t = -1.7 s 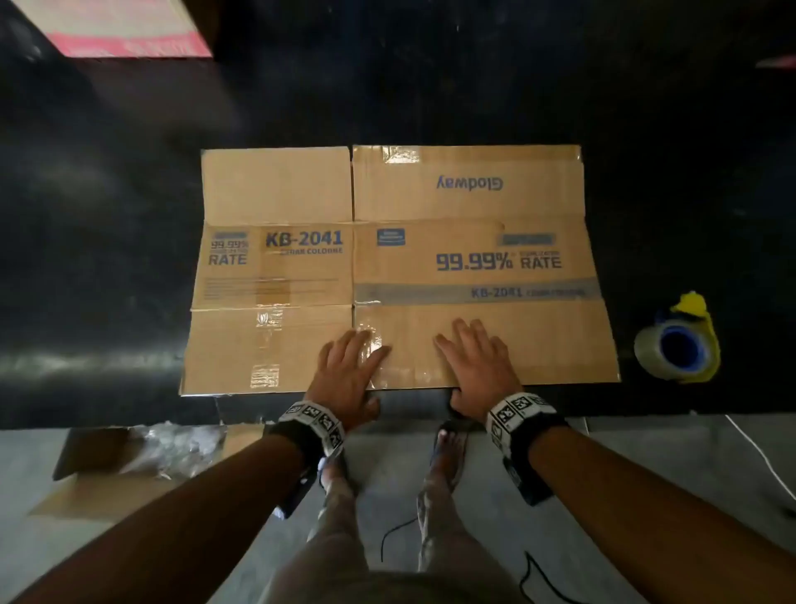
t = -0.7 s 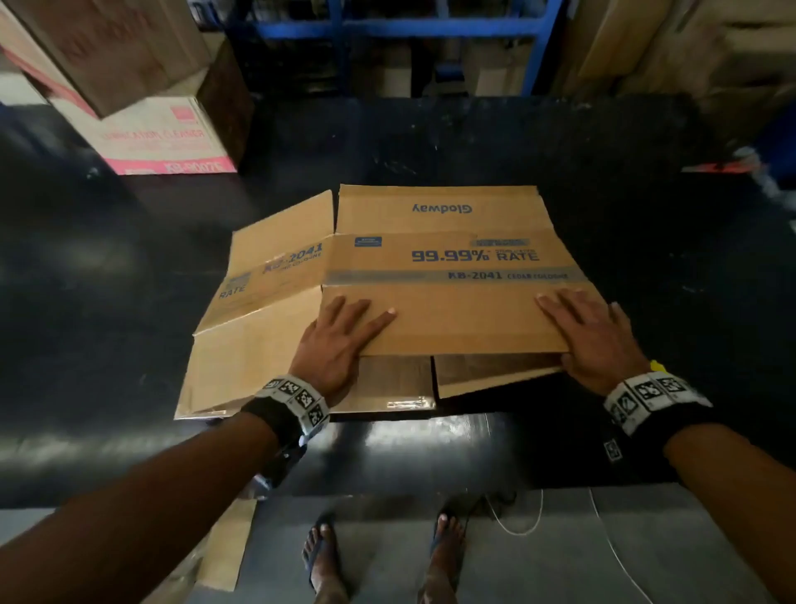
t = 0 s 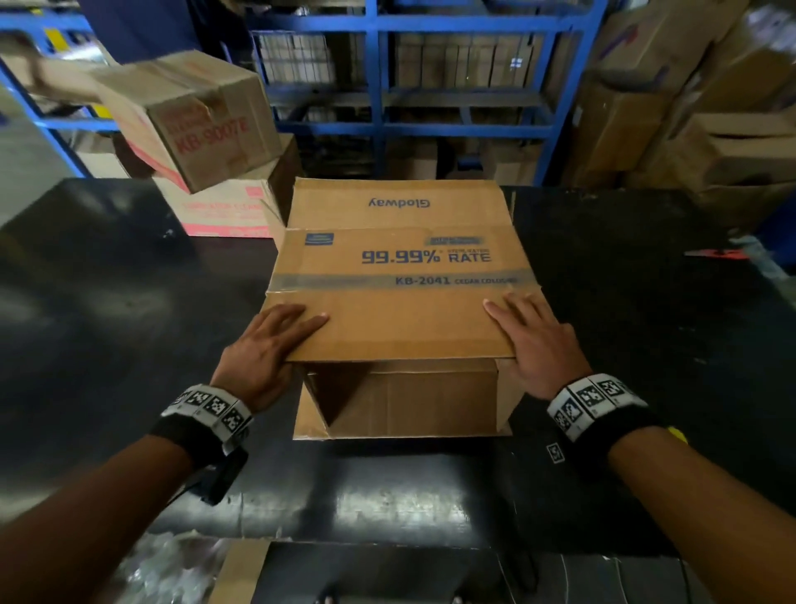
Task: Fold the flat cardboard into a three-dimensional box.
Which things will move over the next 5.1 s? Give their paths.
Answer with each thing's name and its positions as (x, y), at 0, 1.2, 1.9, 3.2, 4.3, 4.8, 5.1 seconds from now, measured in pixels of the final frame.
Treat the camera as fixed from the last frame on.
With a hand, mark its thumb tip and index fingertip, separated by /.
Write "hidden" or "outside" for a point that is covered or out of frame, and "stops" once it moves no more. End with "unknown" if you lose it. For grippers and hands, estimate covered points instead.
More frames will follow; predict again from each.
brown Glodway cardboard box: (404, 305) (406, 307) (411, 308) (415, 269) (418, 365) stops
left hand: (290, 362)/(324, 314) (320, 380)/(322, 323) (320, 454)/(313, 423) (290, 279)/(286, 264) (293, 455)/(288, 421) (264, 423)/(300, 374) (277, 423)/(303, 373)
right hand: (496, 363)/(490, 302) (489, 379)/(498, 325) (507, 443)/(511, 427) (543, 283)/(552, 268) (527, 464)/(541, 427) (527, 424)/(514, 379) (573, 420)/(524, 387)

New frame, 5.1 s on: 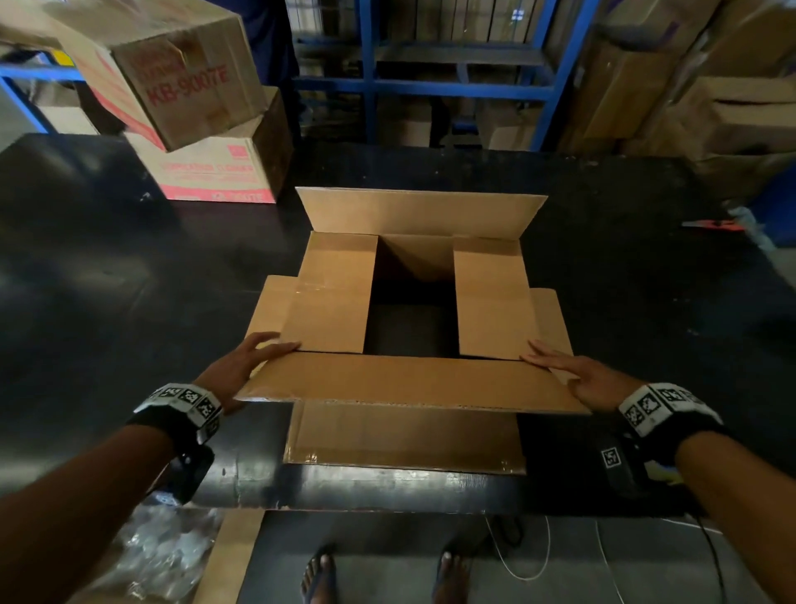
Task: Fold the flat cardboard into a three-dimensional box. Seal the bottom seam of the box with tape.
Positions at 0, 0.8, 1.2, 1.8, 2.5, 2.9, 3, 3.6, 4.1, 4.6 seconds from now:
yellow and blue tape dispenser: (665, 473) (665, 473) (665, 473) (665, 473) (665, 473) (665, 473) (665, 473) (660, 427) (561, 264) (503, 266)
left hand: (270, 396)/(295, 345) (325, 340)/(277, 320) (422, 352)/(414, 311) (456, 360)/(454, 326) (476, 346)/(466, 308) (481, 345)/(472, 308) (482, 345)/(472, 309) (479, 343)/(470, 306) (480, 345)/(470, 308) (417, 330)/(407, 297)
right hand: (572, 391)/(523, 358) (498, 341)/(538, 323) (501, 348)/(540, 331) (496, 261)/(507, 215) (480, 331)/(478, 297) (595, 371)/(614, 336) (646, 406)/(685, 383) (655, 427)/(675, 437) (548, 274)/(569, 248) (493, 284)/(510, 261)

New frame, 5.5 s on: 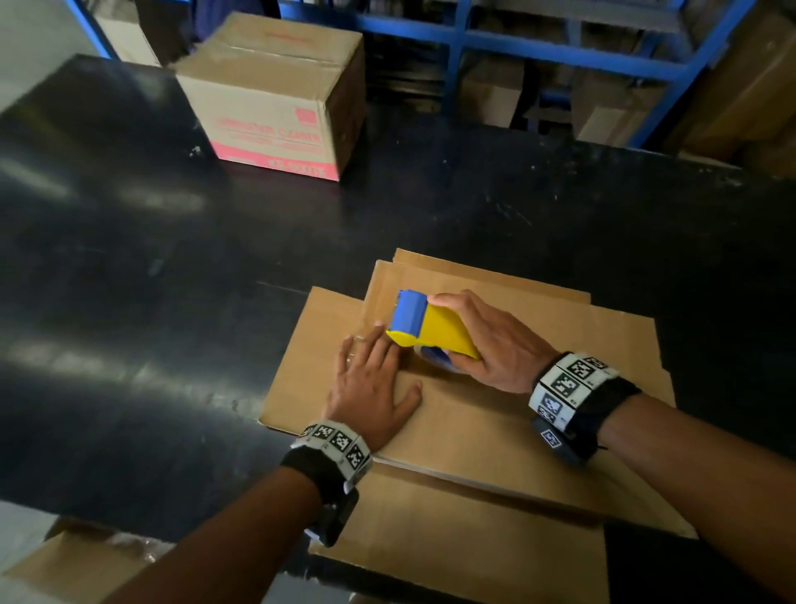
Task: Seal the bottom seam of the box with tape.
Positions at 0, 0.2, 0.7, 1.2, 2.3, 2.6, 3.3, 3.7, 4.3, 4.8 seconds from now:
brown Glodway cardboard box: (485, 405) (486, 397) (486, 397) (486, 397) (486, 397) (486, 397) (494, 399) (520, 408) (532, 415) (536, 412)
yellow and blue tape dispenser: (433, 330) (436, 328) (437, 328) (428, 328) (412, 335) (410, 334) (552, 359) (653, 389) (730, 399) outside
left hand: (420, 383)/(405, 344) (383, 347)/(377, 319) (392, 314)/(391, 293) (390, 314)/(387, 295) (348, 331)/(342, 319) (342, 331)/(349, 302) (385, 379)/(389, 307) (398, 380)/(408, 308) (520, 415)/(526, 338) (521, 418)/(526, 339)
right hand: (445, 355)/(434, 295) (449, 353)/(439, 297) (452, 356)/(445, 299) (439, 349)/(435, 298) (421, 352)/(408, 307) (422, 352)/(405, 310) (559, 375)/(524, 328) (651, 407)/(604, 358) (718, 419)/(666, 364) outside/(775, 399)

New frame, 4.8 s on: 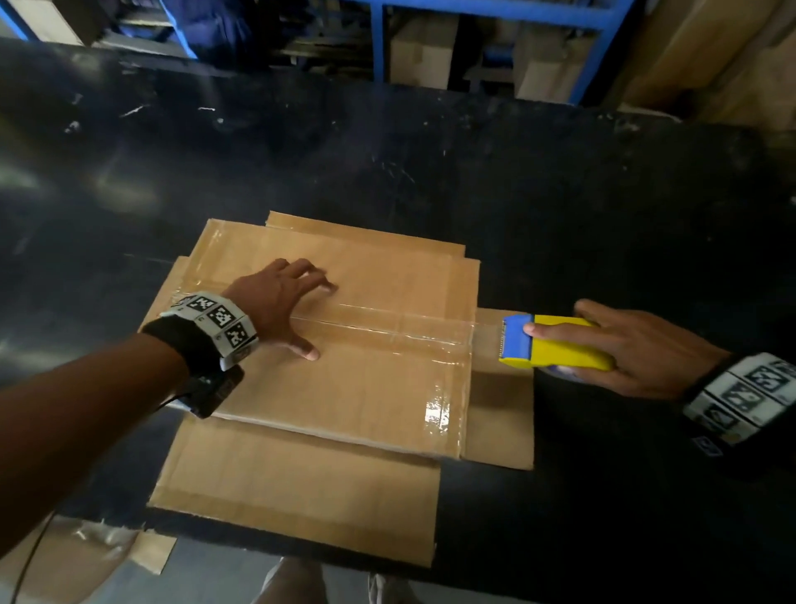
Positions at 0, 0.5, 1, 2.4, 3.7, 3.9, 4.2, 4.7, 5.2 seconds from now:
brown Glodway cardboard box: (336, 355) (319, 354) (315, 348) (322, 358) (322, 358) (312, 340) (300, 346) (301, 356) (294, 356)
yellow and blue tape dispenser: (552, 345) (526, 356) (563, 383) (469, 345) (469, 314) (465, 313) (461, 328) (426, 568) (429, 530)
left hand: (317, 361)/(338, 286) (380, 371)/(400, 304) (461, 403)/(477, 360) (468, 227)/(485, 204) (450, 254)/(467, 244) (419, 350)/(439, 301) (388, 444)/(426, 326) (388, 445)/(428, 326) (408, 468)/(468, 400)
right hand: (564, 369)/(530, 321) (533, 378)/(505, 331) (564, 395)/(539, 358) (440, 352)/(511, 309) (449, 317)/(497, 287) (447, 319)/(493, 290) (442, 331)/(489, 302) (391, 577)/(461, 540) (407, 541)/(460, 502)

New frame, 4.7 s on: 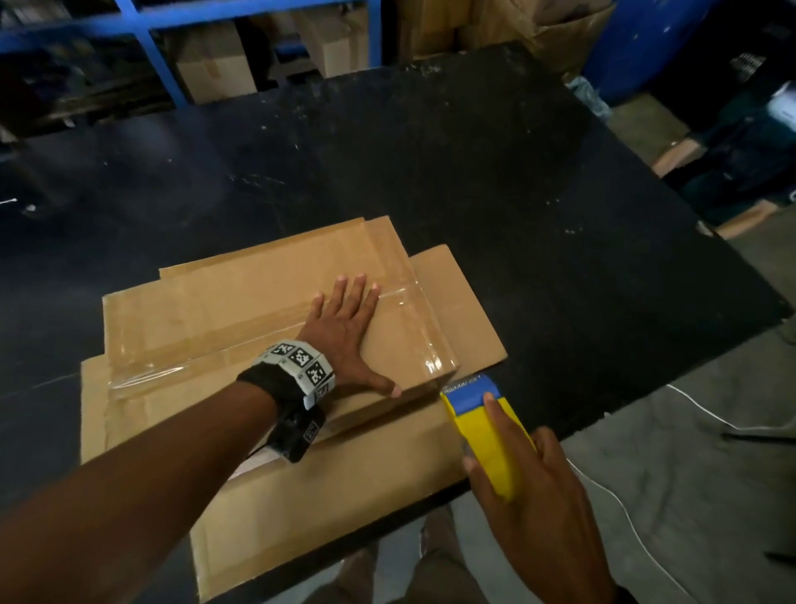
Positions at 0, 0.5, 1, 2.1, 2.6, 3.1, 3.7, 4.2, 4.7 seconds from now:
brown Glodway cardboard box: (280, 367) (276, 366) (269, 361) (288, 358) (365, 327) (367, 318) stops
yellow and blue tape dispenser: (483, 433) (465, 428) (477, 457) (200, 345) (264, 337) (236, 347) (231, 348) (210, 352) (220, 354)
left hand: (397, 391)/(374, 284) (423, 397)/(437, 319) (445, 381)/(441, 321) (144, 474)/(119, 409) (292, 443)/(265, 379) (224, 295)/(227, 271) (216, 287)/(237, 271) (214, 300)/(225, 268) (215, 260)/(217, 238)
right hand: (463, 459)/(495, 396) (454, 445)/(474, 394) (471, 462)/(487, 423) (198, 369)/(206, 306) (258, 356)/(276, 296) (236, 372)/(252, 306) (224, 377)/(248, 311) (200, 379)/(226, 308) (207, 377)/(237, 310)

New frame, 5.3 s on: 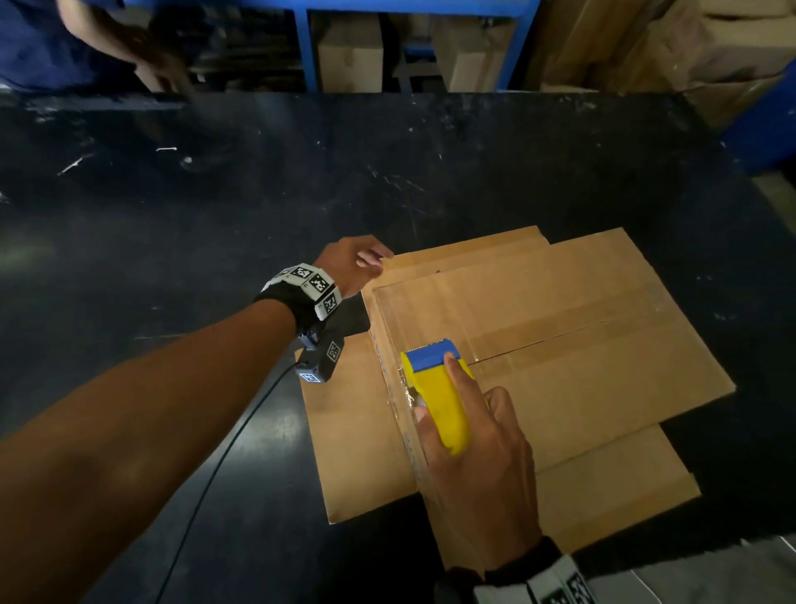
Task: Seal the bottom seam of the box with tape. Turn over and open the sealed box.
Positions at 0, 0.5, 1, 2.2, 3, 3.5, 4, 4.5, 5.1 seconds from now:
brown Glodway cardboard box: (529, 367) (529, 370) (529, 378) (547, 384) (548, 386) (526, 392) (523, 403) (476, 377) (460, 368)
yellow and blue tape dispenser: (438, 394) (434, 396) outside (513, 539) (681, 508) (693, 480) (681, 485) stops
left hand: (381, 274)/(391, 262) (379, 291)/(399, 287) (382, 293)/(399, 287) (478, 513)/(507, 437) (606, 466)/(600, 392) (601, 449)/(620, 386) (586, 421)/(550, 350) (392, 309)/(338, 258) (396, 316)/(345, 260)
right hand: (421, 410)/(454, 352) (416, 411)/(450, 352) outside/(536, 569) (512, 532)/(519, 483) (689, 516)/(699, 494) (704, 490)/(710, 480) (725, 416)/(763, 389) (533, 297)/(558, 242) (508, 293)/(540, 246)

